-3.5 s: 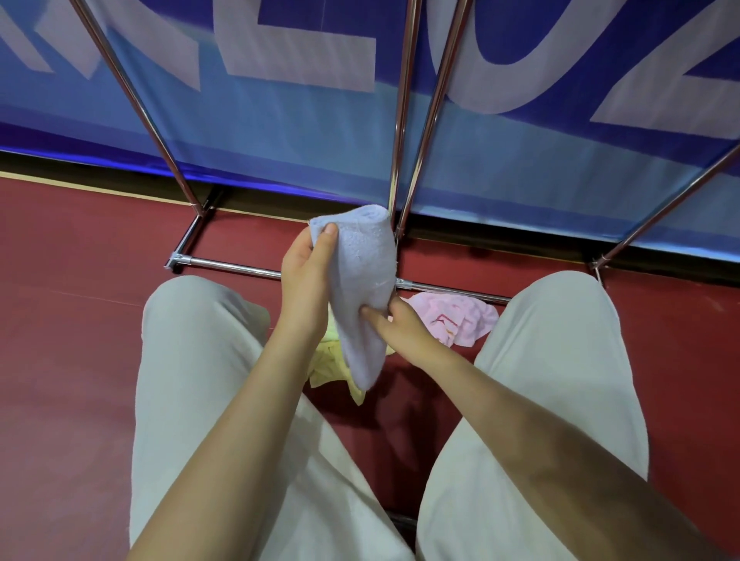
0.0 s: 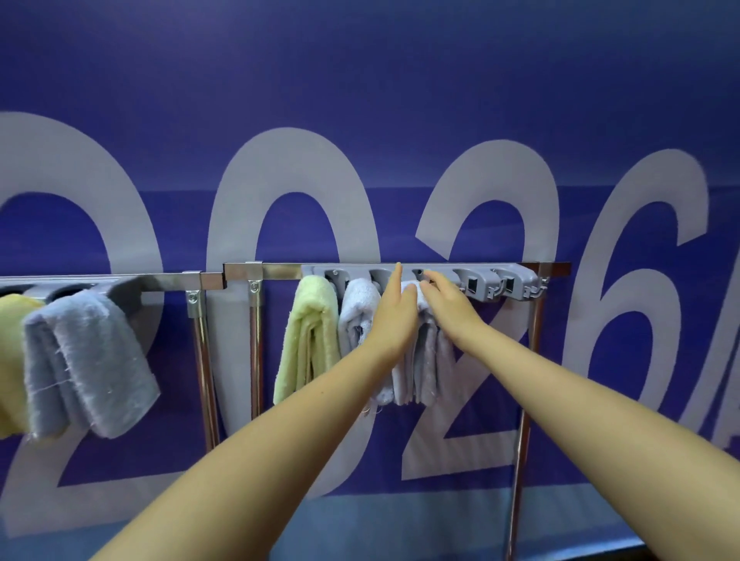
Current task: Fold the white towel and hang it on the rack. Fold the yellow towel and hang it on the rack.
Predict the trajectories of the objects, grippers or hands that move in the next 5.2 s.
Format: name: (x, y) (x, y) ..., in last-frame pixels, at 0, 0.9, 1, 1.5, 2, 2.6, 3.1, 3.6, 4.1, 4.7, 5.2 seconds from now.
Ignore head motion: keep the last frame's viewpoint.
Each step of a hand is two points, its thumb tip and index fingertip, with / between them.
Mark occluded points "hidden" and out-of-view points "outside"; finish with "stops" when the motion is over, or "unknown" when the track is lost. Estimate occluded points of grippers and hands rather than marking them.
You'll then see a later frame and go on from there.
white towel: (422, 347) (284, 518) (284, 518) hidden hidden hidden hidden hidden hidden hidden hidden
left hand: (408, 288)/(399, 266) outside outside outside outside outside outside outside outside outside outside
right hand: (423, 282)/(421, 272) outside outside outside outside outside outside outside outside outside outside

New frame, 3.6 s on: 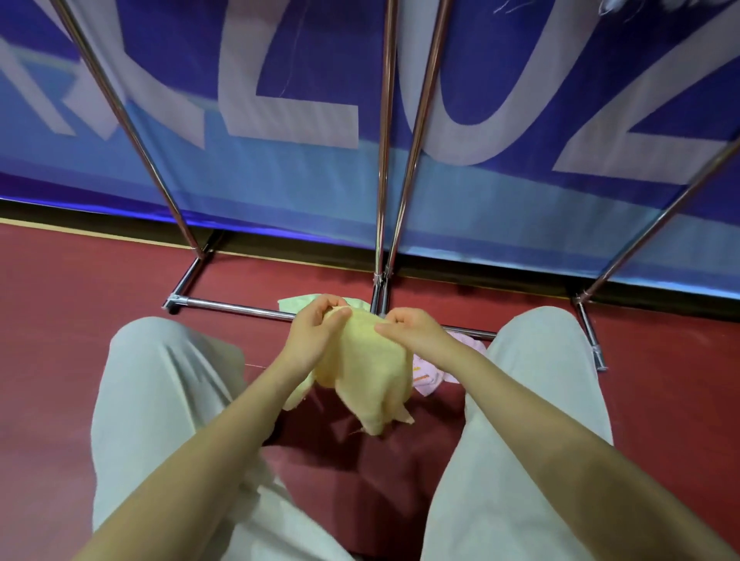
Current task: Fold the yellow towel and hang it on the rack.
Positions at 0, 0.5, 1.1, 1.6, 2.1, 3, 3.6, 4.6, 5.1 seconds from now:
yellow towel: (365, 364) (345, 351) (369, 344) (363, 352) (362, 333) (368, 352) (375, 333) (344, 355) (376, 374)
left hand: (346, 309)/(348, 312) (282, 295)/(288, 296) (322, 285)/(333, 288) (372, 316)/(375, 317) (313, 280)/(316, 287) (312, 290)/(318, 296) (348, 291)/(350, 301) (361, 293)/(368, 296) (380, 315)/(379, 314)
right hand: (376, 327)/(386, 334) (385, 352)/(397, 361) (395, 316)/(397, 312) (382, 311)/(375, 305) (402, 329)/(401, 326) (423, 324)/(425, 335) (440, 305)/(426, 292) (361, 347)/(360, 323) (380, 320)/(384, 332)

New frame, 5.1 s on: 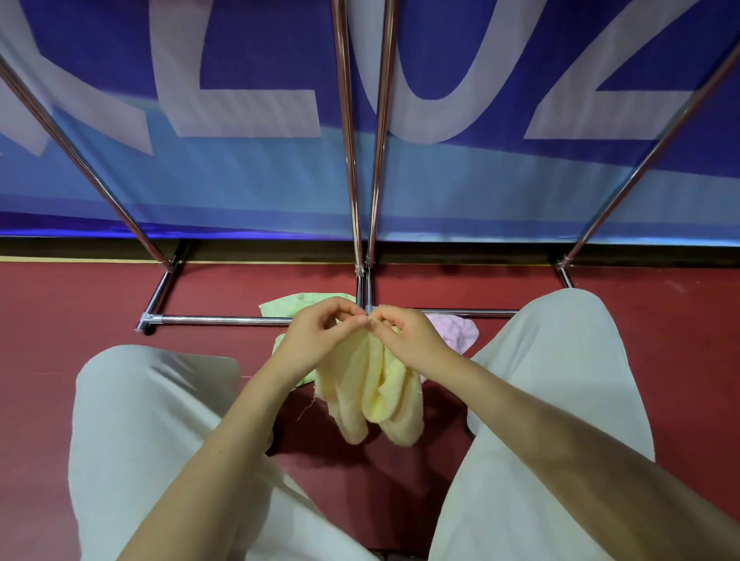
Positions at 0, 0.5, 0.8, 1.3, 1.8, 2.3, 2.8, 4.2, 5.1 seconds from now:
yellow towel: (370, 379) (367, 350) (367, 344) (382, 337) (380, 352) (380, 374) (370, 360) (384, 351) (379, 351)
left hand: (367, 317)/(365, 316) (355, 334)/(342, 348) (330, 329)/(306, 343) (313, 317)/(311, 325) (309, 326)/(304, 339) (312, 305)/(316, 311) (324, 299)/(328, 301) (366, 304)/(384, 291) (345, 301)/(362, 290)
right hand: (367, 320)/(373, 334) (411, 294)/(402, 305) (457, 276)/(444, 290) (475, 284)/(465, 300) (466, 284)/(463, 306) (430, 340)/(419, 340) (420, 310)/(408, 310) (378, 286)/(395, 299) (369, 314)/(369, 314)

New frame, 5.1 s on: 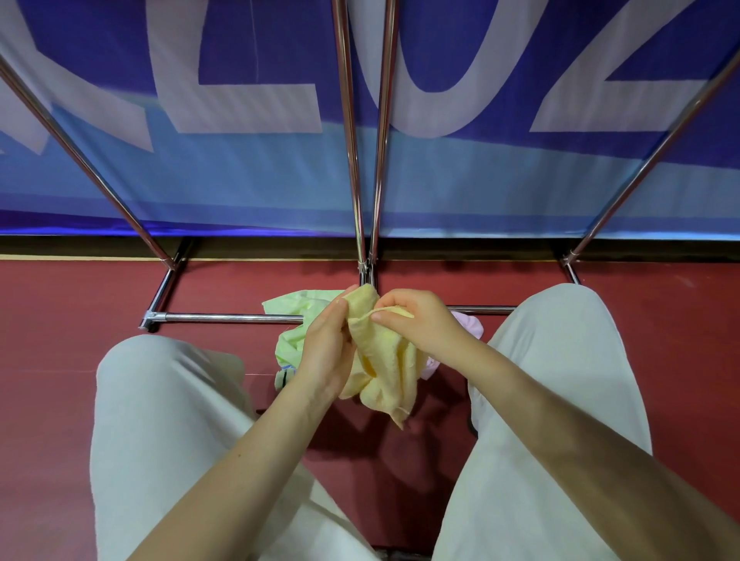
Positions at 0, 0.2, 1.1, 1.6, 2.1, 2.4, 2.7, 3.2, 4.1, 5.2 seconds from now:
yellow towel: (382, 350) (392, 356) (367, 354) (344, 368) (336, 356) (341, 351) (347, 353) (347, 348) (375, 338) (367, 355)
left hand: (347, 300)/(364, 289) (368, 302)/(381, 292) (340, 296)/(355, 287) (248, 294)/(262, 284) (247, 298)/(259, 290) (251, 294)/(264, 285) (259, 293)/(272, 285) (249, 296)/(251, 289) (269, 308)/(281, 309) (340, 316)/(356, 311)
right hand: (371, 313)/(371, 313) (376, 298)/(378, 298) (359, 319)/(364, 316) (395, 375)/(419, 378) (410, 343)/(424, 331) (418, 337)/(428, 320) (429, 333)/(431, 336) (440, 316)/(444, 322) (465, 275)/(462, 298) (360, 302)/(354, 305)

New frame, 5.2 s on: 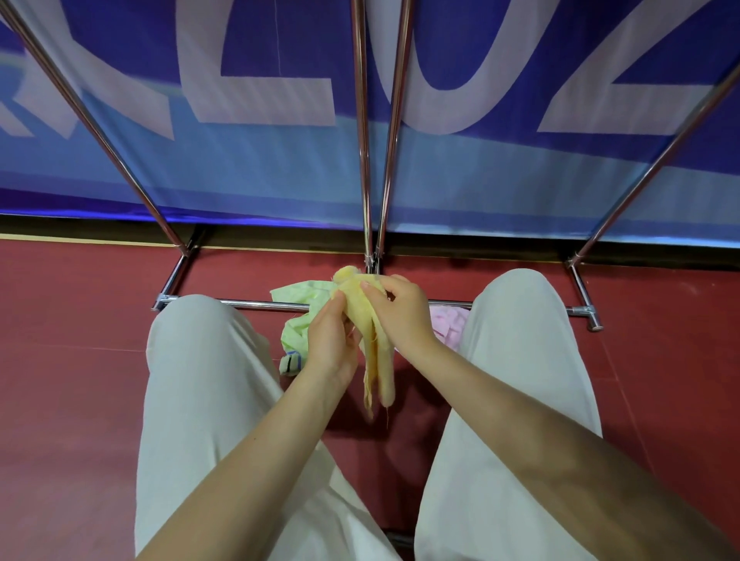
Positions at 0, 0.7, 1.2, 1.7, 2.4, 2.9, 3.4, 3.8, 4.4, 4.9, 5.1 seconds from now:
yellow towel: (370, 333) (373, 338) (379, 349) (380, 352) (357, 313) (375, 325) (358, 313) (366, 326) (358, 323) (371, 335) (377, 330)
left hand: (346, 295)/(361, 291) (351, 290)/(372, 292) (350, 288)/(372, 303) (373, 295)/(386, 293) (309, 273)/(324, 282) (316, 275)/(333, 283) (326, 280)/(337, 271) (337, 282)/(355, 277) (339, 277)/(351, 275) (334, 276)/(363, 279) (356, 269)/(368, 272)
right hand: (365, 283)/(359, 286) (369, 285)/(367, 269) (375, 288)/(377, 291) (383, 289)/(382, 291) (408, 284)/(412, 293) (412, 262)/(422, 284) (377, 275)/(390, 296) (351, 277)/(363, 295) (357, 282)/(375, 241) (362, 277)/(383, 300) (370, 271)/(385, 295)

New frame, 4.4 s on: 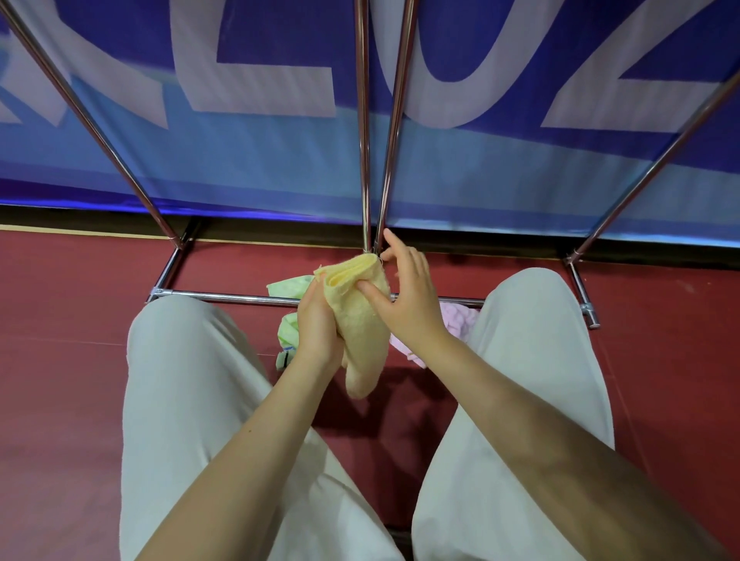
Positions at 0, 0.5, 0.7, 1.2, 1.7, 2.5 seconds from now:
yellow towel: (360, 322) (372, 334) (378, 329) (334, 308) (301, 300) (362, 313)
left hand: (340, 275)/(352, 272) (335, 273)/(365, 277) (358, 267)/(370, 269) (315, 253)/(329, 247) (245, 252)/(252, 243) (284, 284)/(280, 268)
right hand: (359, 279)/(378, 237) (364, 274)/(384, 299) (372, 269)/(387, 293) (328, 343)/(336, 332) (339, 328)/(340, 327) (408, 308)/(405, 318)

